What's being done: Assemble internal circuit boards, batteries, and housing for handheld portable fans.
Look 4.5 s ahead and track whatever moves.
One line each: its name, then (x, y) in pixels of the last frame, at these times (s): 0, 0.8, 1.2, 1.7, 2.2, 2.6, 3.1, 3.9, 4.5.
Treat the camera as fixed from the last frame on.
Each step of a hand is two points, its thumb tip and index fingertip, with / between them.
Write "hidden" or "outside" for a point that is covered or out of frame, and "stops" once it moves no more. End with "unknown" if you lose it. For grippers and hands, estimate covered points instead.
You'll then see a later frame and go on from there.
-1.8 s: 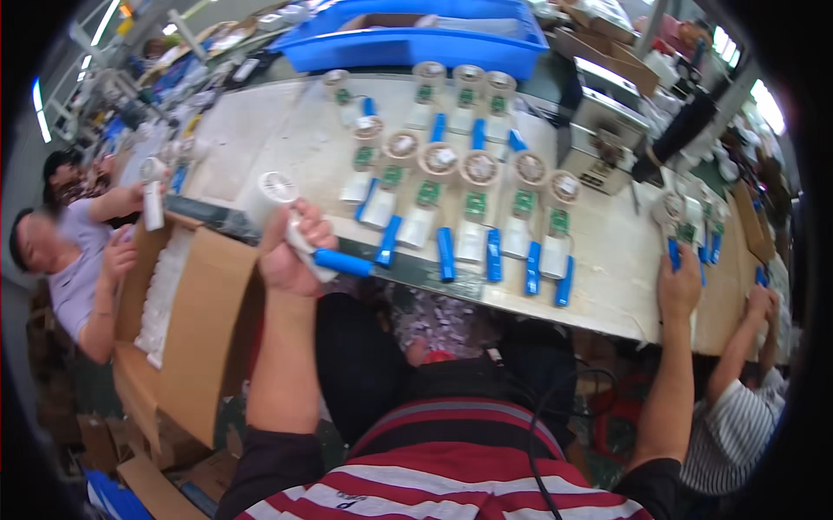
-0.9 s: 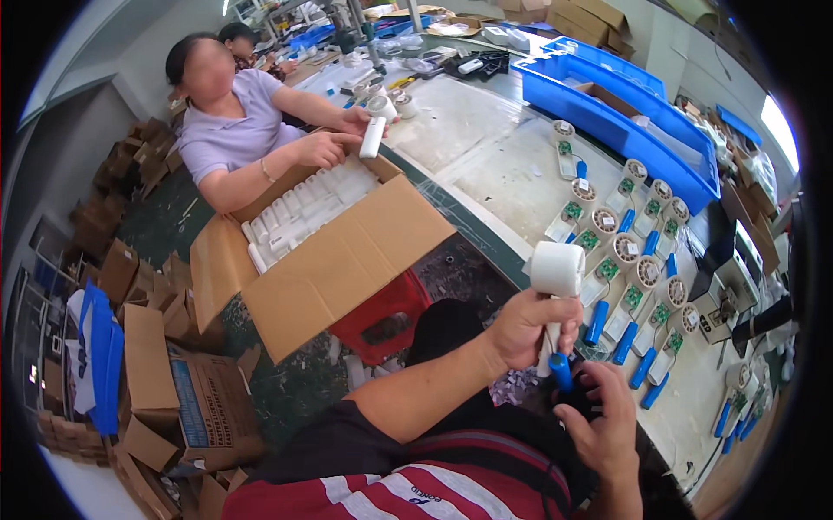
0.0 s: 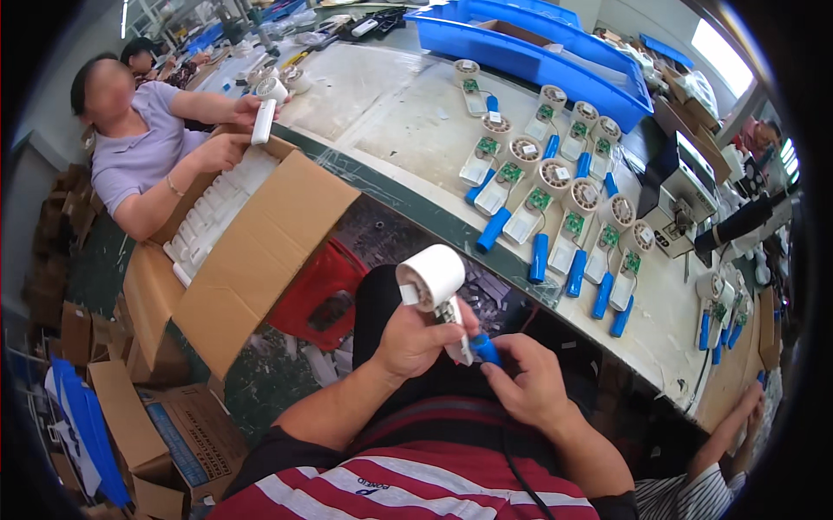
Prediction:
white handheld fan with green circuit board: (442, 302) (418, 316) (381, 349) (379, 336) (362, 338) (362, 311) (422, 333) (437, 319) (439, 315)
blue cylindrical battery: (485, 350) (461, 356) (422, 378) (412, 366) (405, 374) (423, 363) (462, 368) (478, 352) (478, 344)
left hand: (458, 330)/(463, 304) (438, 336)/(444, 309) (396, 361)/(398, 341) (389, 351)/(392, 332) (373, 352)/(378, 334) (374, 332)/(385, 308) (445, 357)/(444, 323) (459, 334)/(459, 299) (434, 322)/(455, 292)
right hand: (486, 368)/(492, 348) (467, 377)/(469, 351) (391, 221)/(411, 191) (400, 223)/(429, 203) (390, 240)/(407, 234) (413, 375)/(419, 346) (462, 386)/(465, 361) (473, 370)/(475, 345) (474, 362)/(475, 338)

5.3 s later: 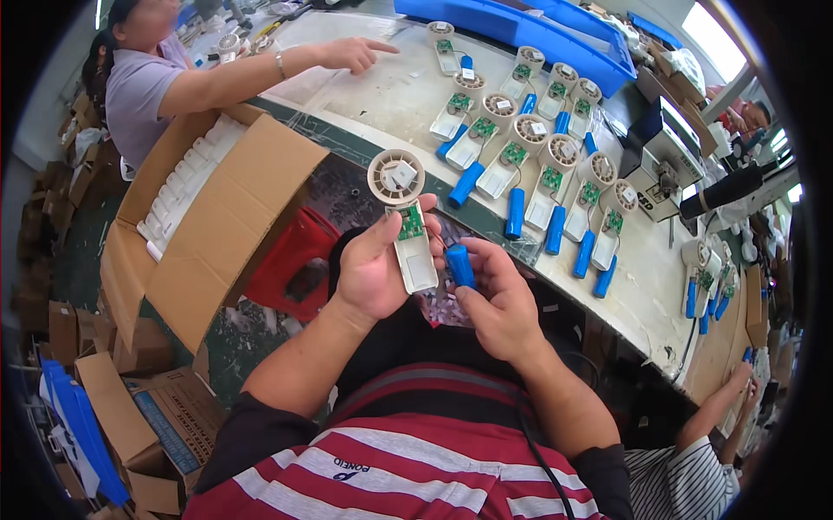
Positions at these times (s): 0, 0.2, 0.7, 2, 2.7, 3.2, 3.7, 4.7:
white handheld fan with green circuit board: (409, 222) (415, 217) (420, 232) (423, 243) (412, 220) (453, 271) (449, 259) (444, 254)
blue cylindrical battery: (461, 266) (466, 263) hidden (464, 257) (449, 239) (461, 272) (472, 303) (455, 301)
left hand: (387, 213)/(430, 198) (392, 206)/(437, 195) (403, 227)/(433, 208) (410, 245)/(435, 217) (388, 213)/(423, 193) (431, 274)/(468, 253) (441, 287)/(463, 246) (439, 286)/(458, 240)
right hand: (460, 291)/(460, 246) (465, 286)/(465, 239) (429, 300)/(428, 284) (434, 309)/(440, 294) (477, 292)/(485, 287) (453, 307)/(461, 279) (455, 315)/(448, 294) (454, 319)/(446, 286)

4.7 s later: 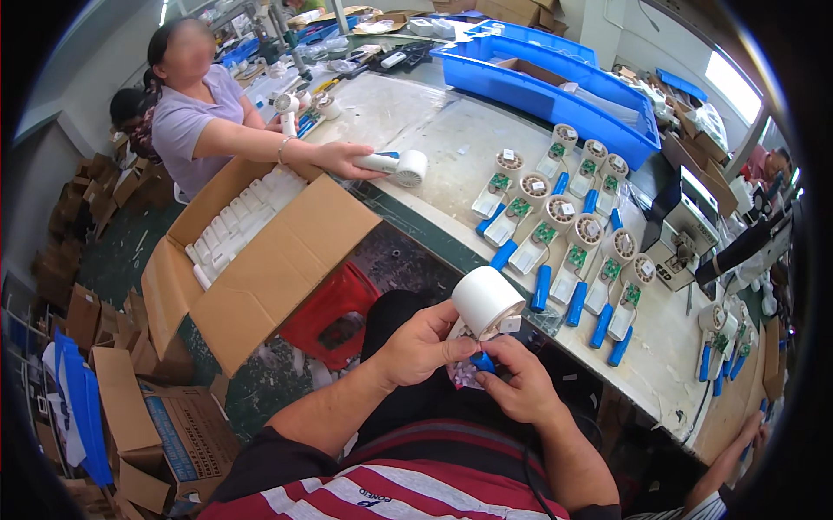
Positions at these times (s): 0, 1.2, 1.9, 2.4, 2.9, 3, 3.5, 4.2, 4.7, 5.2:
white handheld fan with green circuit board: (478, 320) (472, 326) (466, 300) (470, 300) (467, 300) (467, 298) (472, 305) (474, 298) (477, 302) (477, 294)
blue cylindrical battery: (483, 363) (476, 369) (489, 356) (492, 367) (490, 369) (485, 367) (488, 366) (498, 345) (493, 345) (488, 337)
left hand: (471, 347)/(491, 309) (466, 353)/(479, 316) (453, 290)/(485, 277) (453, 291)/(490, 280) (447, 288)/(489, 274) (446, 289)/(489, 272) (476, 331)/(495, 277) (477, 327)/(490, 271) (490, 332)/(493, 277) (486, 314)/(496, 276)
right hand: (480, 379)/(476, 348) (474, 385)/(475, 350) (480, 374)/(481, 349) (496, 368)/(477, 355) (491, 380)/(495, 330) (487, 381)/(487, 332) (487, 378)/(490, 336) (496, 361)/(511, 352) (491, 359)/(504, 343) (497, 372)/(499, 350)

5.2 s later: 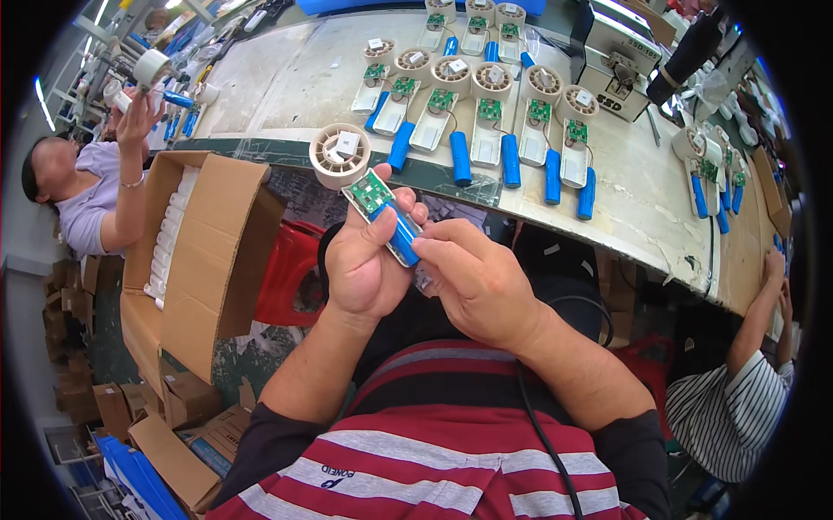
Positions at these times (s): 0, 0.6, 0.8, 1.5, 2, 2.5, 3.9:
white handheld fan with green circuit board: (368, 195) (387, 189) (392, 185) (392, 176) (381, 199) (347, 164) (264, 73)
blue cylindrical battery: (401, 237) (417, 228) (419, 227) (421, 224) (418, 243) hidden hidden
left hand: (383, 212)/(387, 167) (397, 201)/(409, 169) (399, 194)/(413, 167) (407, 191)/(413, 162) (394, 232)/(417, 178) (362, 213)/(396, 149) (275, 79)/(255, 83)
right hand: (432, 272)/(418, 247) (443, 252)/(442, 244) (444, 246)/(445, 240) (446, 257)/(440, 237) (408, 271)/(418, 253) (418, 283)/(421, 243) (622, 218)/(623, 215)

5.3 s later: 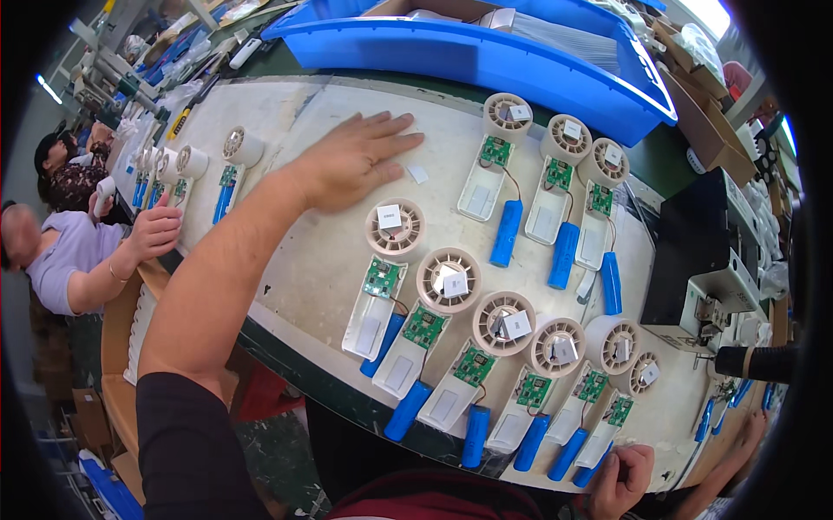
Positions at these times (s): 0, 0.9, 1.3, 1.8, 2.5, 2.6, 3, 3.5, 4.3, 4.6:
white handheld fan with green circuit board: (381, 277) (381, 277) (381, 277) (381, 277) (381, 277) (381, 277) (381, 277) (381, 277) (311, 275) (314, 397)
blue cylindrical battery: (383, 344) (383, 344) (383, 344) (383, 344) (383, 344) (383, 344) (383, 344) (361, 318) (339, 289) (377, 338)
left hand: (391, 164)/(410, 132) (405, 146)/(427, 116) (313, 264)/(332, 227) (318, 355)/(313, 306) (328, 437)/(338, 433) (343, 446)/(337, 426) (330, 381)/(333, 368) (308, 259)/(300, 229) (324, 232)/(336, 232) (359, 286)/(360, 257)
right hand: (613, 457)/(618, 450) (610, 458)/(613, 456) (604, 458)/(610, 454) (611, 450)/(612, 449) (611, 441)/(611, 443) (612, 443)/(612, 444) (599, 446)/(600, 447) (591, 450)/(592, 454) (651, 438)/(656, 429) (634, 464)/(638, 461)

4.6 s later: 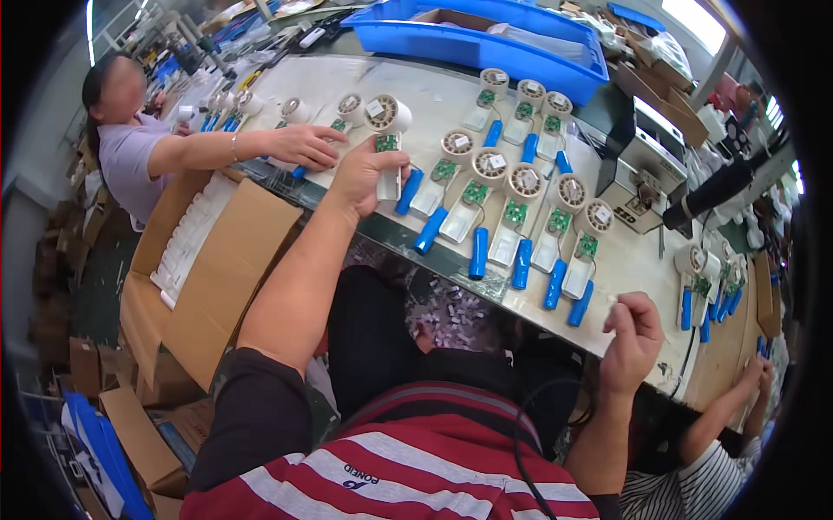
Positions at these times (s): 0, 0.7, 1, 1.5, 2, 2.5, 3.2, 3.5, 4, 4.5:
white handheld fan with green circuit board: (388, 146) (343, 170) (336, 171) (326, 169) (329, 169) (325, 170) (324, 169) (295, 170) (290, 188) (365, 212)
blue cylindrical battery: (409, 191) (397, 186) (396, 180) (391, 180) (391, 181) (392, 182) (401, 198) (400, 211) (397, 237) (399, 247)
left hand: (402, 154)/(403, 144) (346, 163)/(380, 159) (341, 166)/(373, 151) (345, 168)/(375, 167) (352, 170)/(382, 161) (352, 168)/(377, 165) (344, 169)/(375, 157) (315, 164)/(364, 150) (314, 173)/(352, 154) (359, 187)/(390, 166)
right hand: (616, 307)/(618, 301) (377, 237)/(376, 227) (375, 229)/(375, 220) (382, 213)/(382, 208) (385, 203)/(392, 199) (389, 205)/(396, 205) (395, 272)/(403, 266) (391, 209)/(389, 187) (405, 260)/(400, 218) (399, 271)/(392, 216)

